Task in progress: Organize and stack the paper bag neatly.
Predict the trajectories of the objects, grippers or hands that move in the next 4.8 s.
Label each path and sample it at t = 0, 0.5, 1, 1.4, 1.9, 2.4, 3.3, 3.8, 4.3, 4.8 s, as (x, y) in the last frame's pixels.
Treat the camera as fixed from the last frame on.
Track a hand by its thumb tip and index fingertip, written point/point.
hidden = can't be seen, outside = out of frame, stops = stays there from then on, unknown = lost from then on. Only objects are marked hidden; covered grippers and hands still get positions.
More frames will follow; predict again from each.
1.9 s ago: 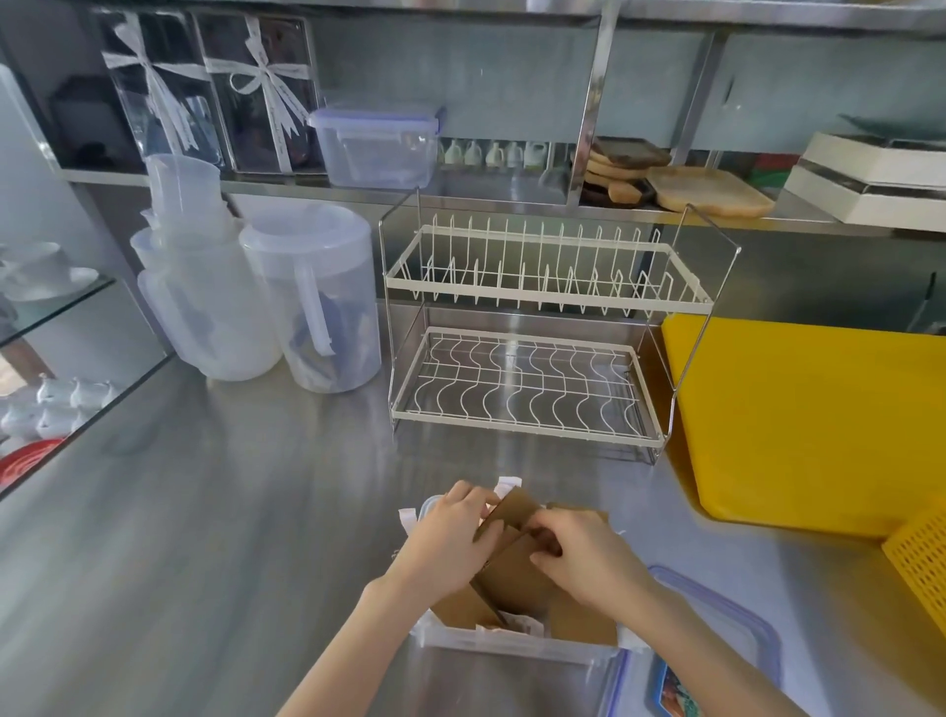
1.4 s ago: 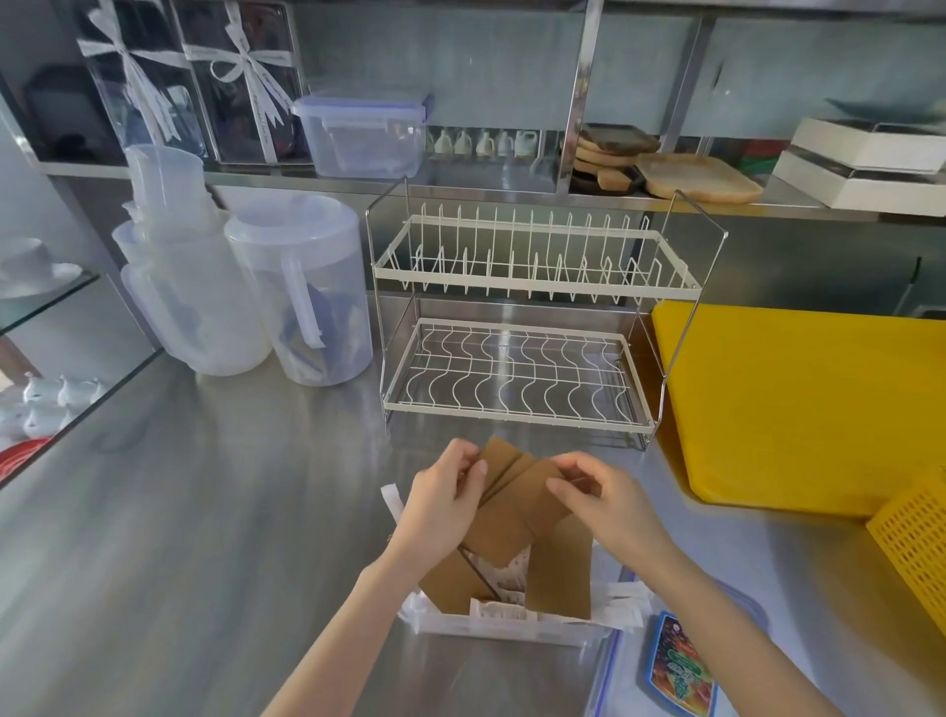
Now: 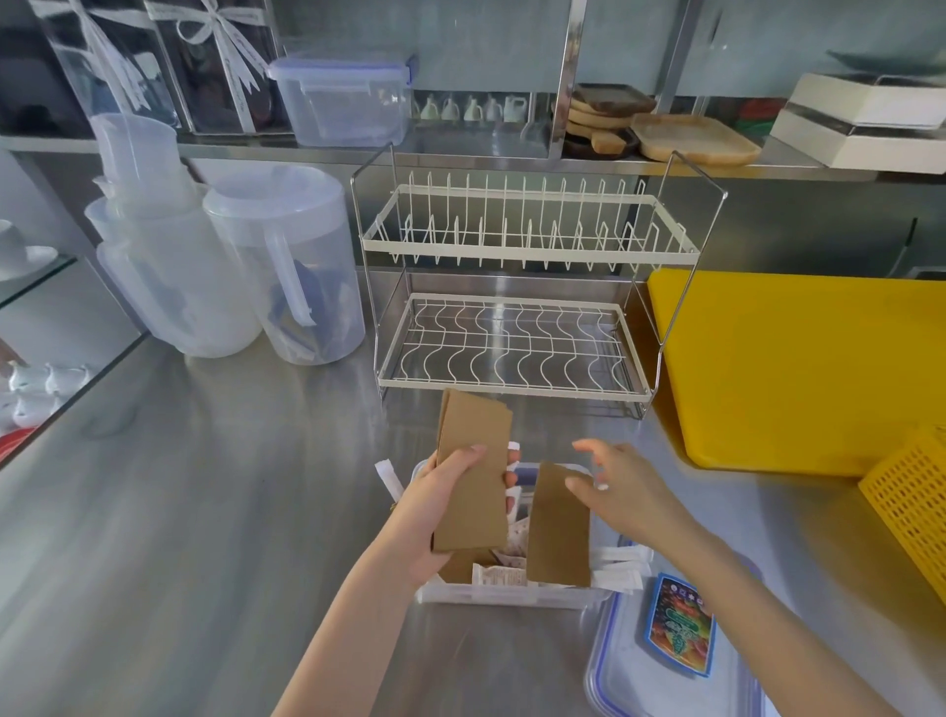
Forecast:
stack of brown cardboard sleeves: (473, 473) (472, 487) (461, 482) (456, 502) (364, 505) (363, 509) (437, 516) (459, 536) (429, 522) (427, 473)
brown cardboard sleeve: (559, 525) (551, 529) (554, 476) (468, 499) hidden hidden hidden hidden hidden hidden
brown cardboard sleeve: (461, 566) (461, 566) (461, 566) (452, 546) (443, 528) (444, 507) (444, 517) hidden hidden hidden
left hand: (488, 446)/(506, 444) (487, 458)/(498, 456) (482, 449)/(488, 448) (486, 489)/(494, 472) (368, 481)/(405, 480) (373, 482)/(395, 472) (462, 510)/(466, 488) (490, 506)/(492, 494) (442, 480)/(440, 433) (457, 475)/(461, 447)
right hand: (562, 473)/(570, 438) (557, 489)/(570, 459) (578, 416)/(566, 414) (483, 432)/(479, 423) (458, 501)/(455, 476) (459, 476)/(459, 472) (453, 463)/(458, 426) (431, 450)/(432, 459) (459, 454)/(453, 417) (426, 549)/(442, 508)

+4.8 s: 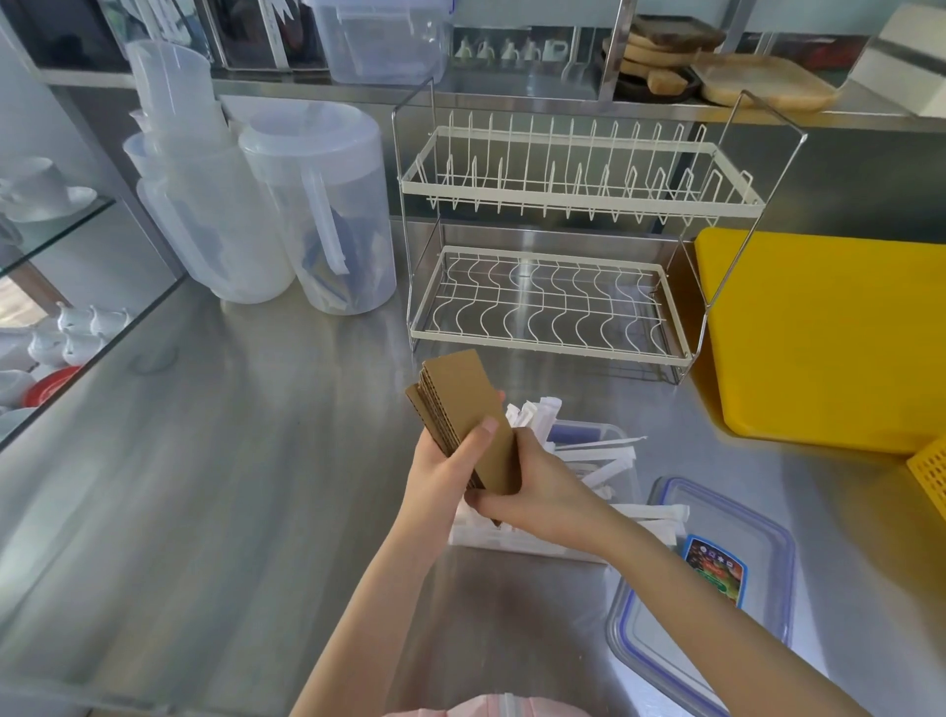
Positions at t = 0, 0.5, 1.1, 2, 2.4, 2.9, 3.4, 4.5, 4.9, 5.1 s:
stack of brown cardboard sleeves: (466, 420) (434, 428) (415, 428) (406, 434) (409, 435) (394, 436) (398, 434) (410, 433) (469, 410) (509, 404)
bundle of paper-wrapped straws: (554, 495) (554, 495) (505, 488) (539, 515) (539, 515) (513, 514) (537, 508) stops
left hand: (497, 422)/(501, 396) (445, 421)/(461, 404) (430, 423)/(445, 407) (420, 424)/(432, 408) (424, 423)/(432, 406) (411, 427)/(423, 409) (418, 428)/(428, 407) (425, 425)/(427, 410) (488, 416)/(493, 408) (471, 399)/(478, 386)
right hand: (463, 493)/(479, 455) (515, 418)/(514, 405) (522, 462)/(508, 451) (559, 454)/(544, 434) (584, 436)/(572, 436) (524, 486)/(512, 469) (519, 449)/(517, 423) (524, 437)/(534, 412) (498, 438)/(489, 433) (544, 432)/(538, 405)

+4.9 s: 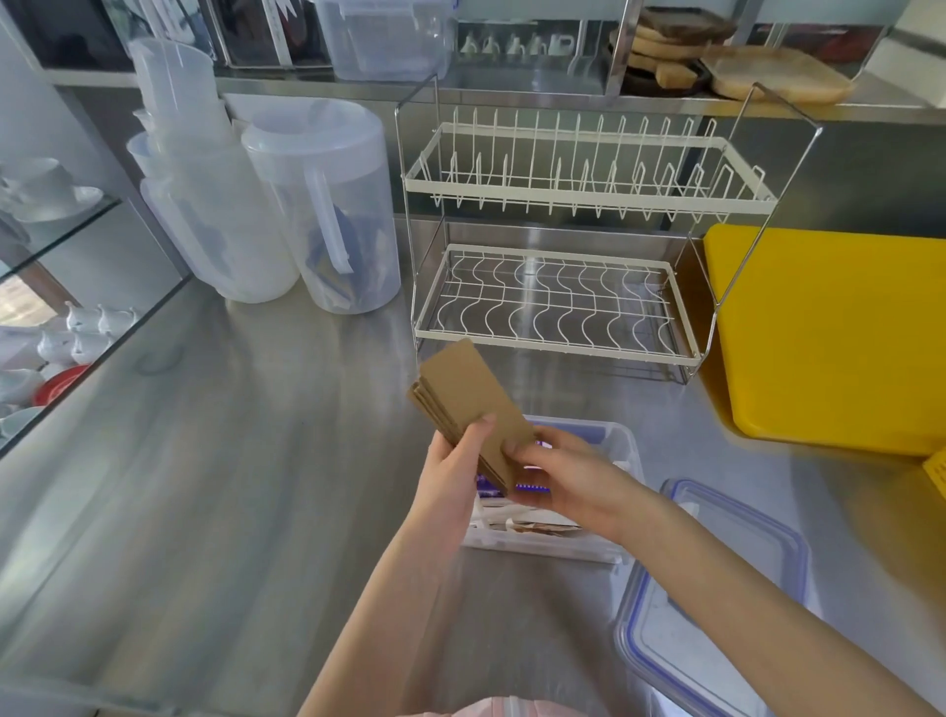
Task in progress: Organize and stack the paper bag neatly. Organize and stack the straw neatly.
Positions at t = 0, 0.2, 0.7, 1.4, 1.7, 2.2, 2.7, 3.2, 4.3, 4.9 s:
stack of brown cardboard sleeves: (473, 412) (515, 407) (543, 445) (538, 457) (528, 451) (515, 455) stops
bundle of paper-wrapped straws: (525, 522) (525, 522) (525, 522) (525, 522) (525, 522) (542, 503) (532, 508) (568, 494) (565, 468) (614, 442)
left hand: (492, 418)/(498, 409) (476, 401)/(482, 387) (488, 445)/(488, 458) (512, 475)/(513, 416) (491, 466)/(503, 418) (466, 435)/(417, 412) (452, 441)/(469, 442) (557, 496)/(564, 453) (538, 453)/(532, 476) (582, 444)/(578, 436)
right hand: (503, 441)/(494, 435) (549, 434)/(544, 406) (577, 448)/(582, 439) (553, 469)/(569, 454) (555, 451)/(559, 448) (567, 488)/(587, 465) (571, 500)/(592, 504) (575, 470)/(570, 475) (633, 503)/(626, 504) (599, 405)/(592, 429)

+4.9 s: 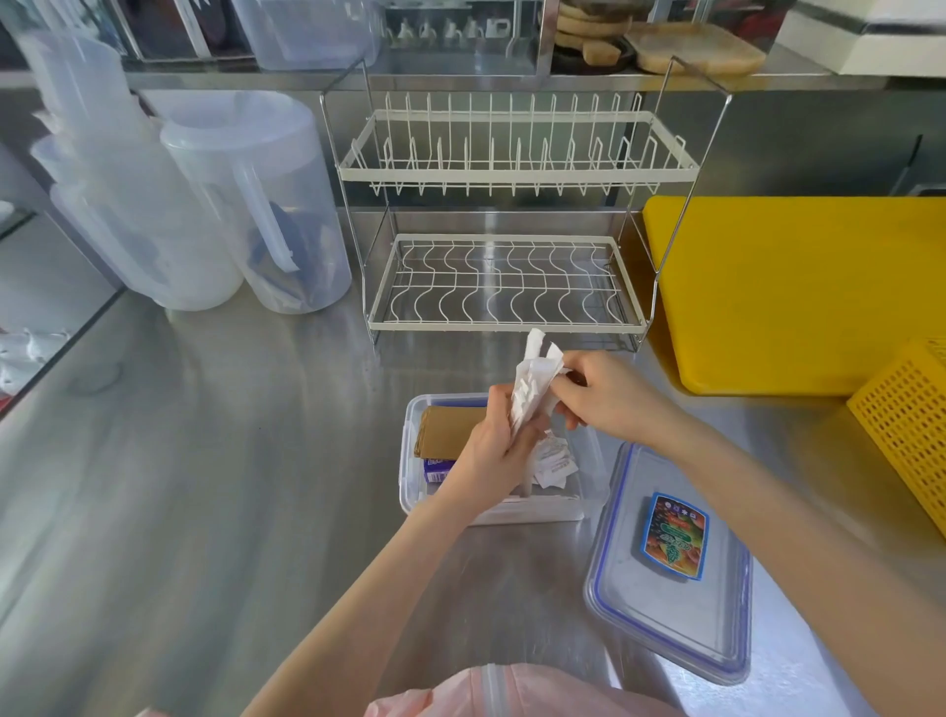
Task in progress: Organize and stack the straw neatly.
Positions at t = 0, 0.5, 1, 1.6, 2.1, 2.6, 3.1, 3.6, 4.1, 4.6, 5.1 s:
bundle of paper-wrapped straws: (529, 392) (463, 391) (437, 368) (406, 398) (424, 389) (483, 401) (431, 413) (443, 420) (445, 427) stops
bunch of small paper sachets: (551, 463) (551, 463) (551, 463) (551, 463) (551, 463) (551, 463) (551, 463) (523, 441) (536, 465) (542, 440) (536, 451)
left hand: (536, 415)/(531, 407) (467, 366)/(480, 373) (455, 343)/(458, 342) (424, 365)/(416, 406) (458, 376)/(466, 407) (517, 423)/(474, 415) (444, 419)/(433, 428) (444, 440)/(443, 426) (443, 447)/(439, 432) stops
right hand: (547, 375)/(543, 399) (531, 384)/(507, 386) (496, 377)/(475, 378) (549, 465)/(546, 459) (539, 440)/(541, 446) (506, 376)/(505, 385) (499, 471)/(488, 482) (489, 486)/(510, 509) (547, 452)/(527, 449) (554, 415)/(534, 392) (551, 455)/(539, 460)

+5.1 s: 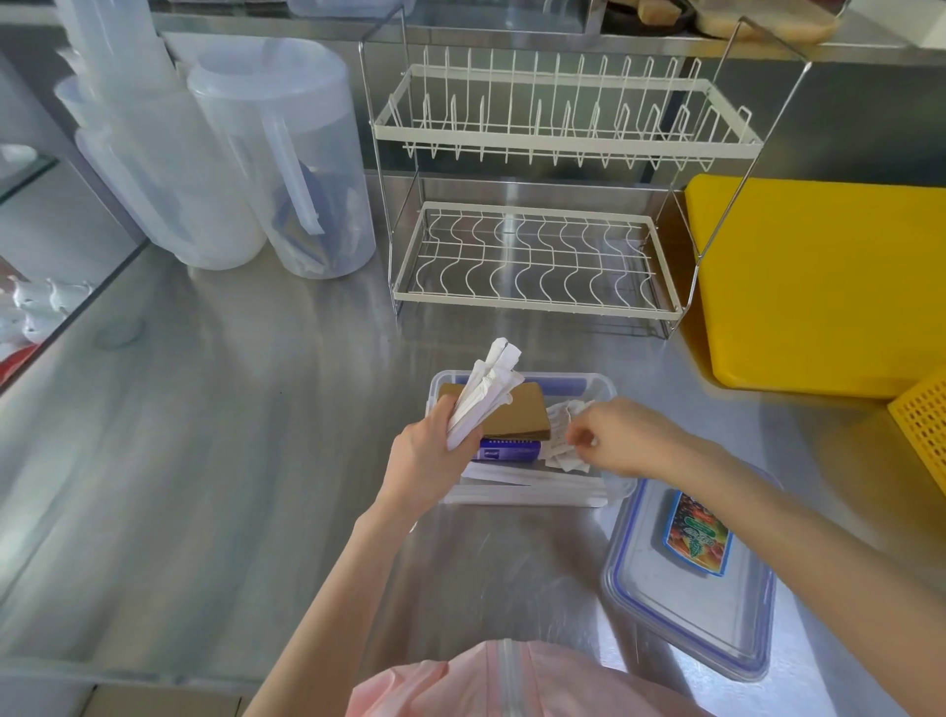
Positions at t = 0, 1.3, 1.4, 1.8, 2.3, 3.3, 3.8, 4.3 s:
bundle of paper-wrapped straws: (473, 408) (413, 374) (423, 379) (453, 376) (572, 378) (579, 415) (594, 412) hidden
few paper-wrapped straws: (520, 479) (524, 396) (522, 366) (480, 399) hidden hidden hidden hidden
bunch of small paper sachets: (568, 436) (587, 427) stops
left hand: (471, 426)/(463, 410) (437, 363)/(441, 369) (445, 351)/(453, 356) (490, 348)/(472, 347) (605, 382)/(591, 380) (618, 433)/(601, 400) (623, 420)/(608, 414) (588, 450)/(574, 408)
right hand: (578, 440)/(564, 444) (548, 416)/(552, 433) (541, 393)/(542, 419) (501, 394)/(489, 420) (626, 350)/(598, 354) (581, 398)/(558, 358) (609, 366)/(586, 358) (547, 431)/(520, 400)

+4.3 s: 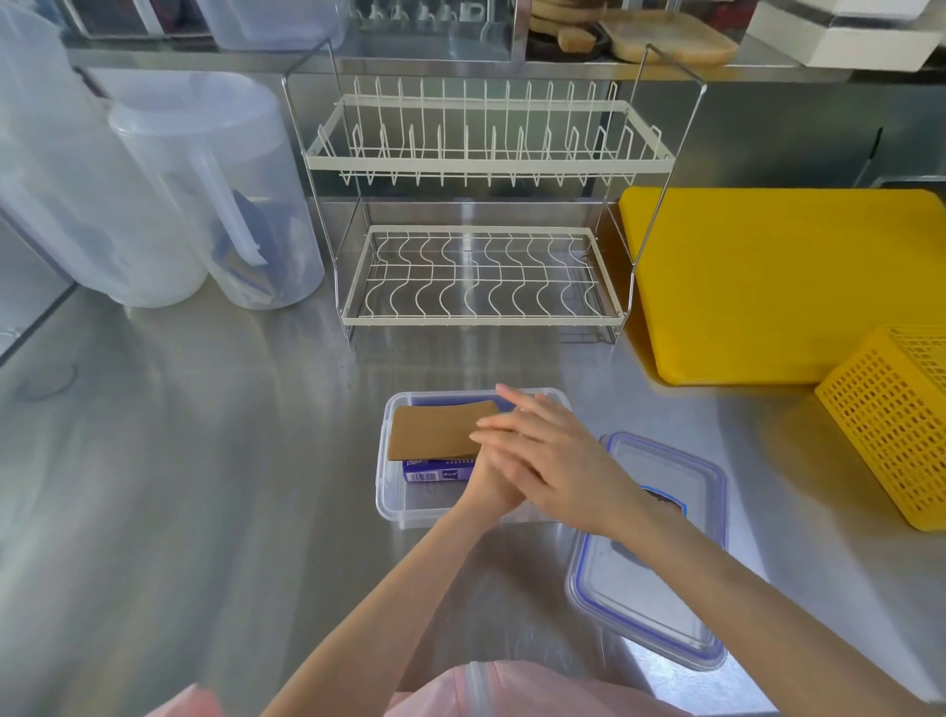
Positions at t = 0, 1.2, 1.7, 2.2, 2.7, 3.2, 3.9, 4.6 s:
bundle of paper-wrapped straws: hidden (452, 443) (465, 470) (465, 482) (468, 497) (477, 495) stops
left hand: (541, 459)/(527, 419) (411, 392)/(415, 404) (356, 438)/(374, 429) (379, 453)/(395, 441) stops
right hand: (495, 445)/(468, 417) (491, 477)/(483, 451) (514, 485)/(508, 471) (503, 498)/(497, 486) (478, 492)/(482, 494) (534, 436)/(526, 433) (541, 440)/(518, 421) (533, 431)/(516, 419)

